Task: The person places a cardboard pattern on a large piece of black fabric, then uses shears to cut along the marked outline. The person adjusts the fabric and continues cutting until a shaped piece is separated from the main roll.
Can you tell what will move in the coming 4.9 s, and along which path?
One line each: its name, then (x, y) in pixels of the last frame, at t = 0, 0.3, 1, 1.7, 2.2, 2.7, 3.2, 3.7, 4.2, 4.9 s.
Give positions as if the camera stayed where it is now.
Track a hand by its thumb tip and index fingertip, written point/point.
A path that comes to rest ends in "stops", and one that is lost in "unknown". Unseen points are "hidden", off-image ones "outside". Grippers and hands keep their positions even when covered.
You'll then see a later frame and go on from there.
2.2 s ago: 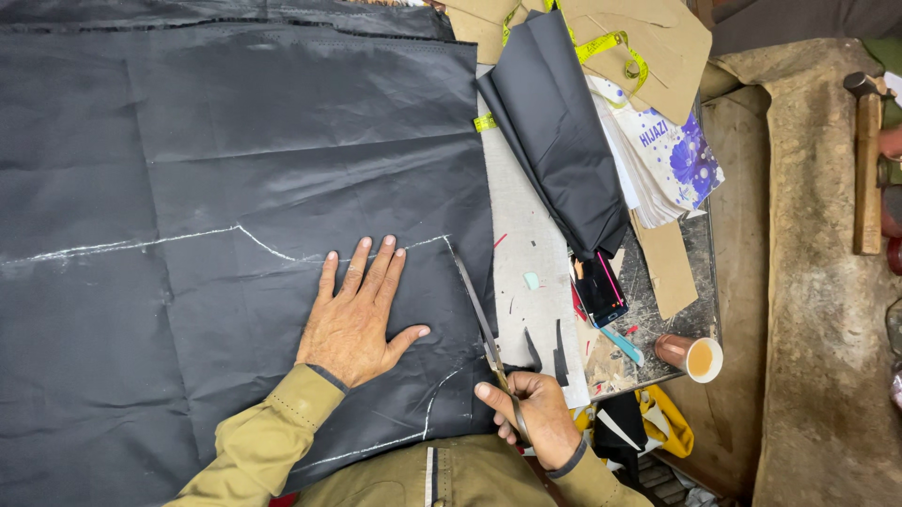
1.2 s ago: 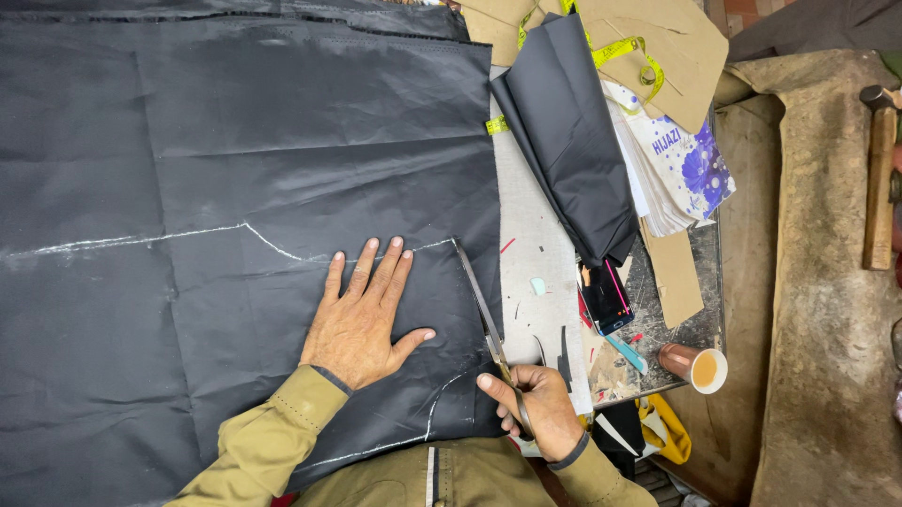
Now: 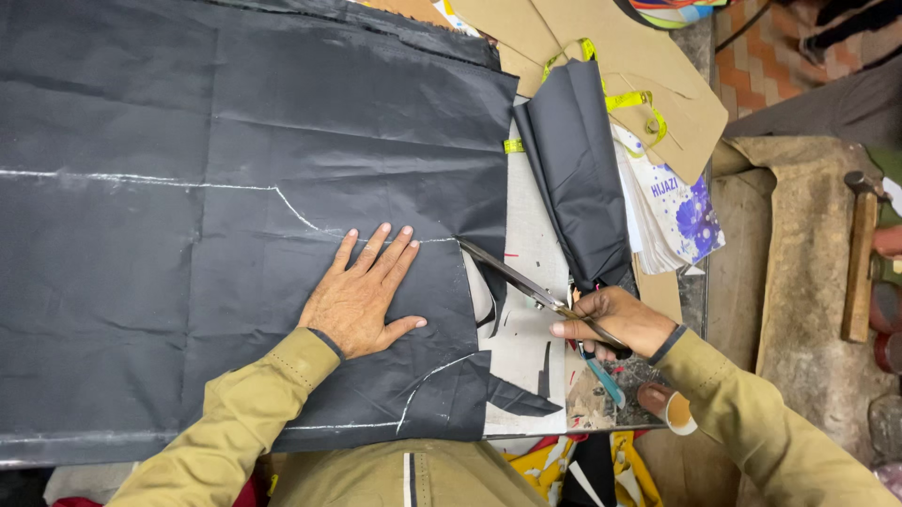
large metal tailor's shears: (547, 300) (552, 271) (544, 253) (519, 242) (515, 240) (491, 244) (486, 245) (463, 250) (465, 250) (440, 252)
left hand: (425, 322)/(413, 242) (418, 327)/(407, 248) (360, 337)/(268, 264) (348, 332)/(256, 264) (346, 331)/(255, 264) (342, 336)/(249, 268) (341, 336)/(249, 268) (340, 340)/(247, 272) (321, 328)/(211, 247) (286, 309)/(175, 224)
right hand: (557, 330)/(571, 342) (569, 300)/(590, 305) (562, 281)/(583, 276) (540, 270)/(558, 263) (539, 268)/(558, 259) (512, 274)/(532, 264) (507, 272)/(529, 266) (486, 278)/(499, 273) (487, 277)/(500, 272) (463, 282)/(491, 275)

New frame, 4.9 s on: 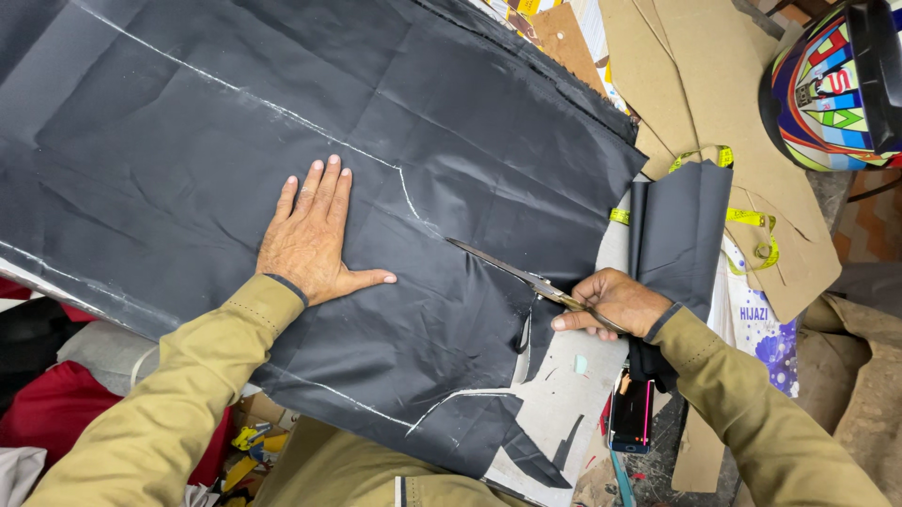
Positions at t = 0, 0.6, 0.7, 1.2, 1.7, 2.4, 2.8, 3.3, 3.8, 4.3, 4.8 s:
large metal tailor's shears: (543, 287) (521, 283) (519, 283) (497, 283) (481, 286) (446, 285) (430, 281) (411, 275) (401, 266) stops
left hand: (396, 280)/(341, 169) (388, 280)/(333, 168) (387, 280)/(332, 168) (380, 277)/(324, 164) (374, 275)/(317, 160) (365, 272)/(311, 155) (362, 267)/(309, 152) (355, 262)/(304, 152) (356, 258)/(304, 150) (355, 254)/(305, 150) (353, 250)/(303, 146)
right hand: (556, 324)/(584, 329) (530, 318)/(552, 324) (527, 318)/(547, 324) (504, 317)/(524, 328) (479, 320)/(501, 333) (438, 319)/(461, 344) (420, 310)/(439, 336) (395, 304)/(414, 335) (381, 287)/(399, 321) (375, 286)/(393, 319) (374, 284)/(391, 317)

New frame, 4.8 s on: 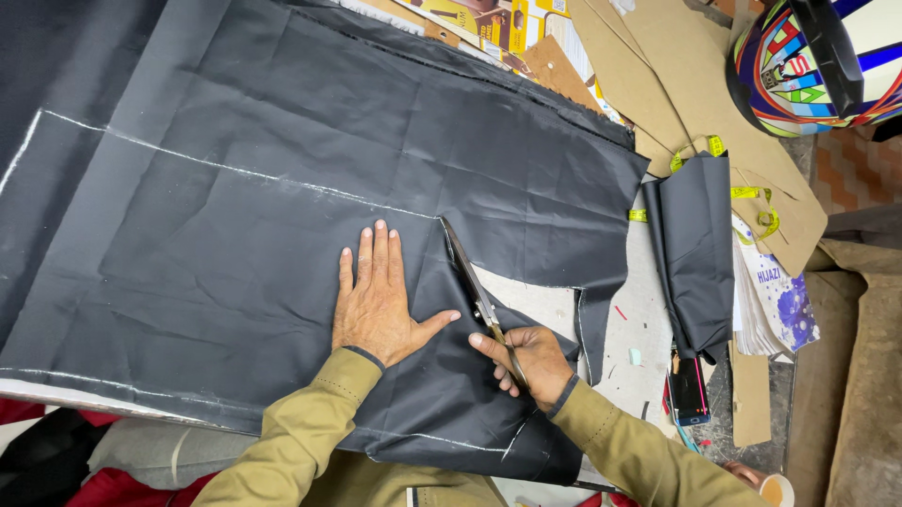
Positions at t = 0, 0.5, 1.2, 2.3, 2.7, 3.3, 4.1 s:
large metal tailor's shears: (488, 313) (515, 292) (518, 238) (493, 221) (462, 214) (447, 210) (426, 199)
left hand: (456, 315)/(390, 232) (457, 316)/(386, 230) (451, 318)/(378, 228) (434, 302)/(363, 216) (429, 303)/(360, 217) (422, 297)/(353, 211) (415, 295)/(347, 209)
right hand: (474, 339)/(494, 364) (524, 316)/(544, 336) (534, 262)/(551, 265) (510, 246)/(533, 245) (479, 244)/(501, 242) (460, 237)/(489, 237) (439, 230)/(474, 231)

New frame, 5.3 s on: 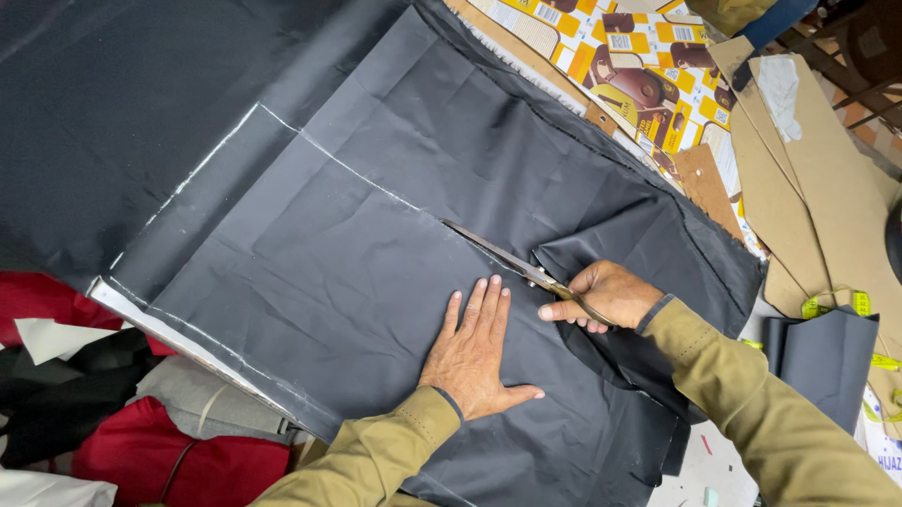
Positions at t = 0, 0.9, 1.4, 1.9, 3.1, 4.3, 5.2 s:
large metal tailor's shears: (538, 277) (509, 257) (496, 244) (471, 233) (463, 229) (417, 205) (372, 180)
left hand: (540, 394)/(500, 290) (530, 390)/(490, 285) (525, 390)/(485, 283) (522, 388)/(484, 286) (329, 273)/(258, 163) (295, 256)/(226, 145) (276, 248)/(208, 139)
right hand: (544, 313)/(574, 321) (513, 293)/(546, 300) (496, 281)/(535, 285) (476, 265)/(510, 273) (471, 264)/(503, 270) (419, 241)/(455, 248) (373, 218)/(413, 224)

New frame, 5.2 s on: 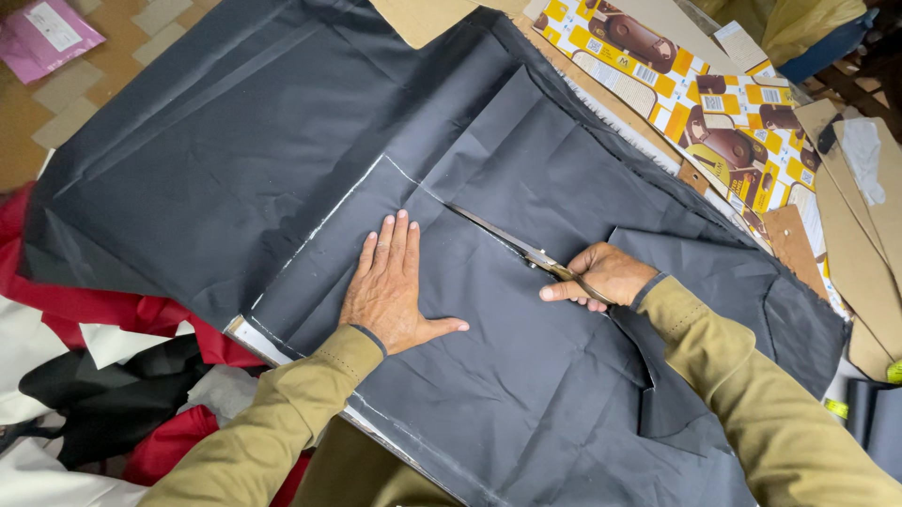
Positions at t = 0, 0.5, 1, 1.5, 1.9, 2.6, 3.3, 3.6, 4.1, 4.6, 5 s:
large metal tailor's shears: (540, 259) (521, 248) (507, 238) (482, 222) (478, 219) (455, 204) (451, 206) (522, 252) outside outside outside
left hand: (467, 326)/(408, 223) (461, 322)/(401, 218) (456, 319)/(399, 217) (448, 314)/(392, 211) (443, 312)/(386, 209) (436, 307)/(381, 206) (436, 314)/(381, 210) (465, 336)/(410, 233) (514, 374)/(468, 293) outside outside
right hand: (544, 296)/(577, 302) (522, 280)/(555, 290) (508, 273)/(539, 282) (482, 252)/(515, 264) (477, 250)/(508, 260) (454, 231)/(480, 246) (452, 230)/(477, 244) (525, 288)/(561, 301) outside outside outside

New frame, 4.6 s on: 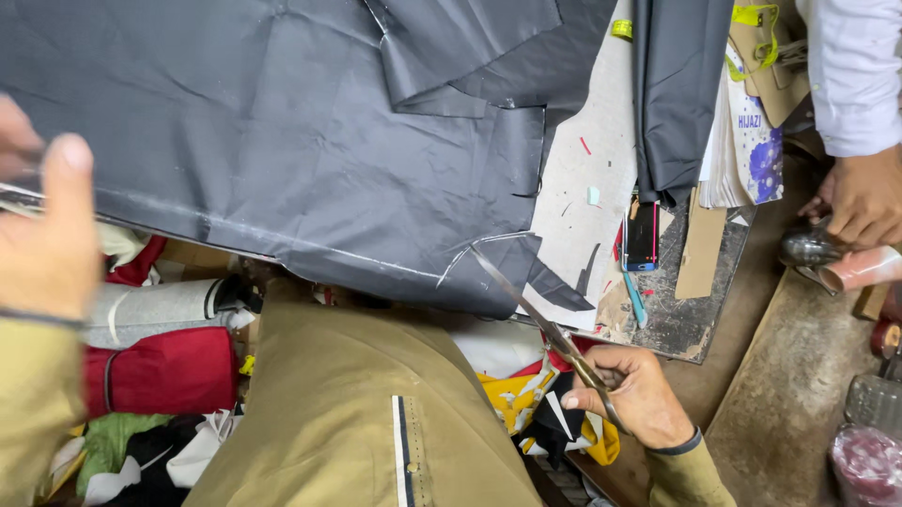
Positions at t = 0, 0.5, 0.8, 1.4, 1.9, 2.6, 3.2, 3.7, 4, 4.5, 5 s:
large metal tailor's shears: (552, 335) (562, 368) (618, 375) (622, 352) (616, 348) (613, 349) (621, 371) (593, 345) (586, 336) (583, 333) (567, 326)
large black fabric with chalk outline: (296, 127) (296, 127) (319, 156) (324, 160) (329, 160) (326, 170) (330, 166) (327, 169) (321, 164) (314, 164) (311, 166)
left hand: (117, 185)/outside (388, 331)/(372, 278) (436, 338)/(439, 318) (465, 326)/(470, 328) (476, 333)/(468, 357) (469, 332)/(462, 357) (480, 346)/(483, 370) (485, 344)/(483, 371) (486, 343)/(477, 372) (482, 339)/(473, 367) (479, 339)/(471, 370)
right hand: (564, 401)/(581, 394) (576, 423)/(591, 418) (629, 423)/(653, 423) (641, 396)/(649, 388) (636, 390)/(636, 378) (634, 389)/(642, 380) (656, 412)/(658, 402) (616, 382)/(624, 374) (602, 373)/(617, 364) (601, 367)/(626, 362) (578, 362)/(591, 349)

